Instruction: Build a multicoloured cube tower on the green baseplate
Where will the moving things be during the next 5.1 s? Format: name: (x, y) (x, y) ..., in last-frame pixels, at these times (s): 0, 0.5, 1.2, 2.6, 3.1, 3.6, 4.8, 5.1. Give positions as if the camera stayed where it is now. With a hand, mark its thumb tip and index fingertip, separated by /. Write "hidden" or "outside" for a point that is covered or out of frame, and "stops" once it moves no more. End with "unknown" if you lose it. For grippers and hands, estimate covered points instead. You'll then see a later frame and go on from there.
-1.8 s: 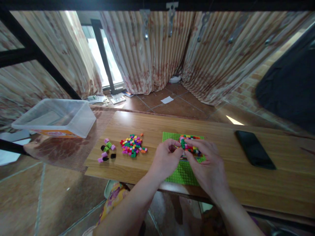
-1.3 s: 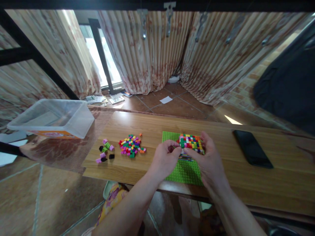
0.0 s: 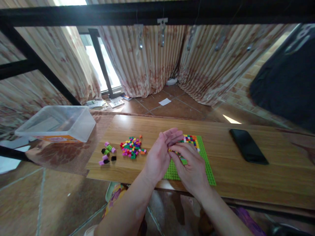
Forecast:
small yellow brick: (170, 150) (174, 149) (180, 148) (180, 148) hidden hidden hidden hidden
left hand: (163, 132)/(178, 132) (176, 143)/(176, 143) (179, 147)/(179, 149) (178, 147)/(180, 151) (173, 144)/(174, 147) (182, 138)/(179, 134) (163, 149)/(164, 145) (147, 207)/(145, 188)
right hand: (173, 152)/(169, 151) (191, 146)/(187, 140) (182, 150)/(180, 148) (184, 149)/(181, 149) (204, 144)/(202, 143) (196, 135)/(191, 133) (216, 140)/(202, 141) (225, 153)/(220, 155)

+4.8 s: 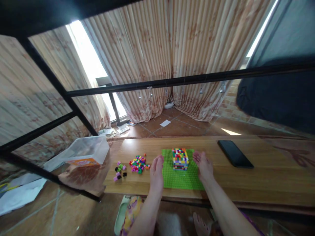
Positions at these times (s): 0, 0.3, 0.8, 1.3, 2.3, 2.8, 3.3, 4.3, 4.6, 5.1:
small pink brick: hidden hidden hidden hidden hidden hidden hidden (153, 165) (164, 171) (196, 168)
handful of multicoloured bricks: hidden hidden (139, 171) (141, 170) (147, 170) (150, 170) (149, 171) (149, 169) (149, 169) hidden
left hand: (160, 160)/(163, 158) (151, 200)/(150, 191) (136, 181)/(135, 171) (139, 177)/(139, 169) (143, 177)/(143, 167) (146, 176)/(148, 167) (148, 174)/(150, 168) (148, 173)/(150, 169) stops
right hand: (202, 150)/(194, 153) (207, 159)/(206, 162) (153, 174)/(152, 165) (144, 174)/(144, 166) (151, 172)/(148, 166) (151, 171)/(148, 170) (149, 171)/(146, 171) (154, 165)/(155, 163) (164, 173)/(166, 169) (196, 168)/(194, 166)

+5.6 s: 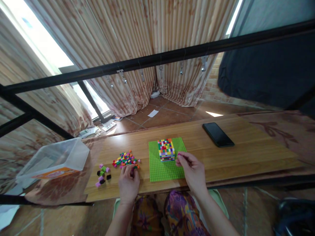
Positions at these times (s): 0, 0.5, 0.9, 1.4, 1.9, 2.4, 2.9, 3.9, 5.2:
small pink brick: (178, 155) (174, 151) (172, 151) (173, 151) (172, 151) hidden hidden hidden hidden
small orange brick: (139, 161) (139, 161) (139, 161) (139, 161) (139, 161) (139, 161) (141, 165) (174, 154) (172, 152)
right hand: (179, 156)/(178, 154) (177, 154)/(174, 152) (174, 153)/(173, 153) (174, 152)/(172, 154) (175, 153)/(173, 154) (179, 161)/(180, 154) (144, 168)/(140, 167) (174, 158)/(172, 156) (173, 155)/(171, 154)

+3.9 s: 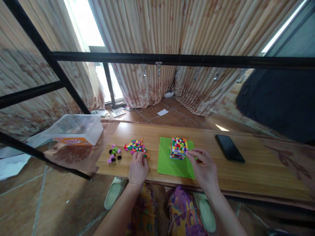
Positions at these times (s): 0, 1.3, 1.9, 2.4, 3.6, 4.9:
small orange brick: (187, 152) (185, 150) (185, 151) (185, 152) (172, 161) (183, 149)
right hand: (188, 155)/(186, 154) (187, 153)/(184, 152) (188, 154)/(184, 152) (187, 157)/(184, 153) (173, 162)/(172, 160) (184, 151)/(182, 151)

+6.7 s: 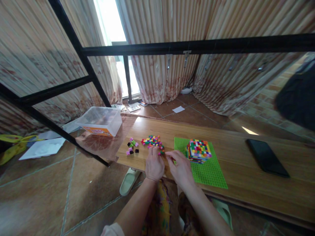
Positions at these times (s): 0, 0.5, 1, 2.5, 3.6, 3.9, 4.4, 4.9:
right hand: (170, 157)/(164, 155) (165, 155)/(161, 155) (184, 164)/(179, 161) (206, 156)/(200, 152) (205, 152)/(208, 146) (204, 152)/(208, 146) (179, 162)/(174, 159) (164, 151)/(161, 151)

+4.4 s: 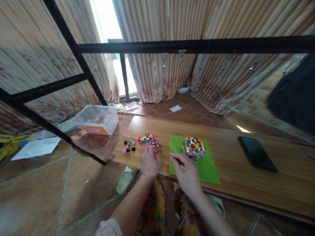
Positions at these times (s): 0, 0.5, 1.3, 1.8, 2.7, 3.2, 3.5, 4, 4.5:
small red brick: hidden (158, 148) (194, 149) (195, 148) (195, 150) hidden hidden hidden hidden
right hand: (174, 159)/(169, 157) (160, 149)/(157, 150) (195, 150)/(194, 151) (196, 149)/(195, 150) (197, 154)/(194, 152) (162, 155)/(156, 151) (158, 151)/(154, 152) (168, 159)/(165, 159) (186, 164)/(184, 160)

